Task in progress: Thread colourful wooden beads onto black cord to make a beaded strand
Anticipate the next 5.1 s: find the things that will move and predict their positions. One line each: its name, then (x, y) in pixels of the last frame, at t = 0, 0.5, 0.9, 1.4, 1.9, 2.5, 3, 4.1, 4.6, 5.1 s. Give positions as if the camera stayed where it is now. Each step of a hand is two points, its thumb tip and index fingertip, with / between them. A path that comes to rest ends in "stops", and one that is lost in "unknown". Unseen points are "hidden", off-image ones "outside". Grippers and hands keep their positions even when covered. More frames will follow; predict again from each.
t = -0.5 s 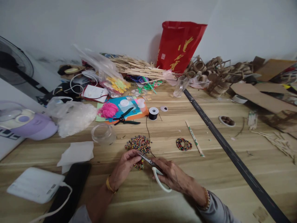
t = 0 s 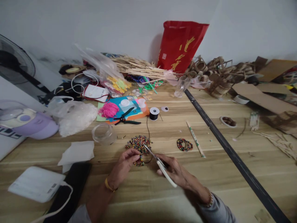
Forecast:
white-handled scissors: (161, 166) (160, 171) (158, 170) (158, 170) (158, 171) (160, 167) (147, 181) (149, 180) stops
colourful beaded bracelet: (139, 162) (139, 159) (139, 161) (140, 160) (139, 161) (134, 160) (134, 157) (149, 164) (152, 164) (165, 157)
left hand: (141, 156)/(139, 155) (138, 157)/(137, 154) (139, 157)/(137, 155) (139, 157)/(134, 156) (139, 158)/(134, 157) (132, 156)/(128, 155) (135, 154)/(131, 153) (148, 161)/(147, 157) (150, 162)/(148, 160) (147, 159)/(147, 157)
right hand: (157, 172)/(153, 159) (157, 179)/(152, 168) (155, 181)/(150, 166) (156, 178)/(150, 167) (157, 175)/(149, 166) (159, 171)/(153, 162) (150, 187)/(145, 181) (155, 158)/(154, 160) (158, 157)/(155, 154) (166, 153)/(163, 151)

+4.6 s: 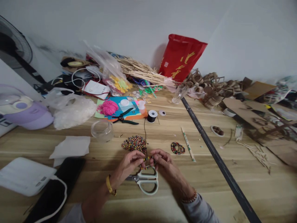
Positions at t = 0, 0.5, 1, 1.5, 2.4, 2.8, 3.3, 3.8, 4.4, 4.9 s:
colourful beaded bracelet: (148, 163) (161, 157) (178, 146) (178, 148) (177, 145) stops
left hand: (146, 160)/(145, 159) (144, 157)/(144, 156) (143, 157)/(143, 156) (143, 156)/(142, 156) (133, 148)/(133, 148) (130, 147)/(129, 146) (130, 148)/(130, 151) (130, 148)/(130, 151) (137, 156)/(135, 159) (136, 155)/(135, 157)
right hand: (154, 157)/(151, 154) (162, 153)/(159, 151) (182, 142)/(180, 140) (186, 145)/(184, 144) (174, 156)/(175, 158) (158, 155)/(158, 157) (144, 148)/(143, 149) (137, 157)/(137, 158) (138, 159)/(137, 160) (143, 158)/(141, 160)

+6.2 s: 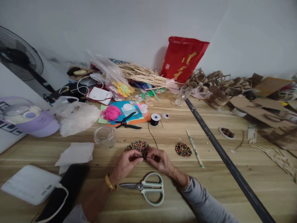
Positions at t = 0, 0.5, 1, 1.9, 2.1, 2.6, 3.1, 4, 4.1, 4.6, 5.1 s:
small wooden bead: hidden hidden hidden hidden hidden (142, 155) (142, 159) (142, 159) (142, 159) (143, 159) (143, 162)
left hand: (142, 159)/(142, 158) (145, 155)/(143, 160) (145, 156)/(145, 160) (144, 161)/(145, 164) (144, 160)/(145, 164) (143, 156)/(142, 158) (142, 161)/(142, 159) (142, 161)/(142, 159) (142, 161)/(143, 159) (142, 161)/(143, 160) (143, 164)/(143, 163)
right hand: (147, 159)/(148, 161) (147, 160)/(148, 157) (145, 158)/(145, 158) (150, 151)/(151, 153) (150, 152)/(151, 154) (148, 157)/(150, 158) (147, 162)/(148, 164) (148, 164)/(148, 166) stops

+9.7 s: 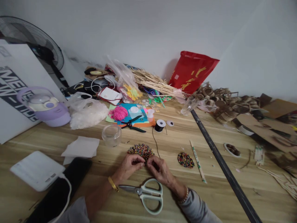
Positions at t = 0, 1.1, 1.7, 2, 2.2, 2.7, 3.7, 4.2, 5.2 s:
left hand: (144, 164)/(145, 164) (144, 165)/(145, 164) (144, 166)/(145, 165) (144, 166)/(145, 166) (144, 166)/(145, 166) (145, 169)/(142, 167) (145, 169)/(145, 170) stops
right hand: (148, 165)/(149, 169) (148, 166)/(148, 169) (148, 166)/(148, 169) (148, 166)/(148, 169) (147, 167)/(147, 170) (147, 167)/(147, 170) (147, 170)/(148, 170) (147, 169)/(147, 169) (151, 158)/(150, 162)

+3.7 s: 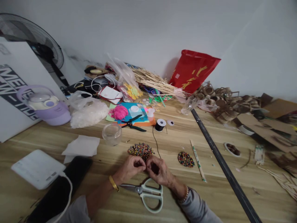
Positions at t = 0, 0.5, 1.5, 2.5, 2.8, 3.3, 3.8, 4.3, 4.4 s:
small wooden bead: (146, 167) (145, 164) hidden (145, 159) stops
left hand: (145, 168)/(145, 169) (145, 165)/(144, 167) (144, 165)/(145, 167) (144, 161)/(145, 160) stops
right hand: (148, 169)/(148, 169) (147, 168)/(148, 168) (151, 157)/(151, 161) (150, 160)/(149, 164) (149, 162)/(149, 165) stops

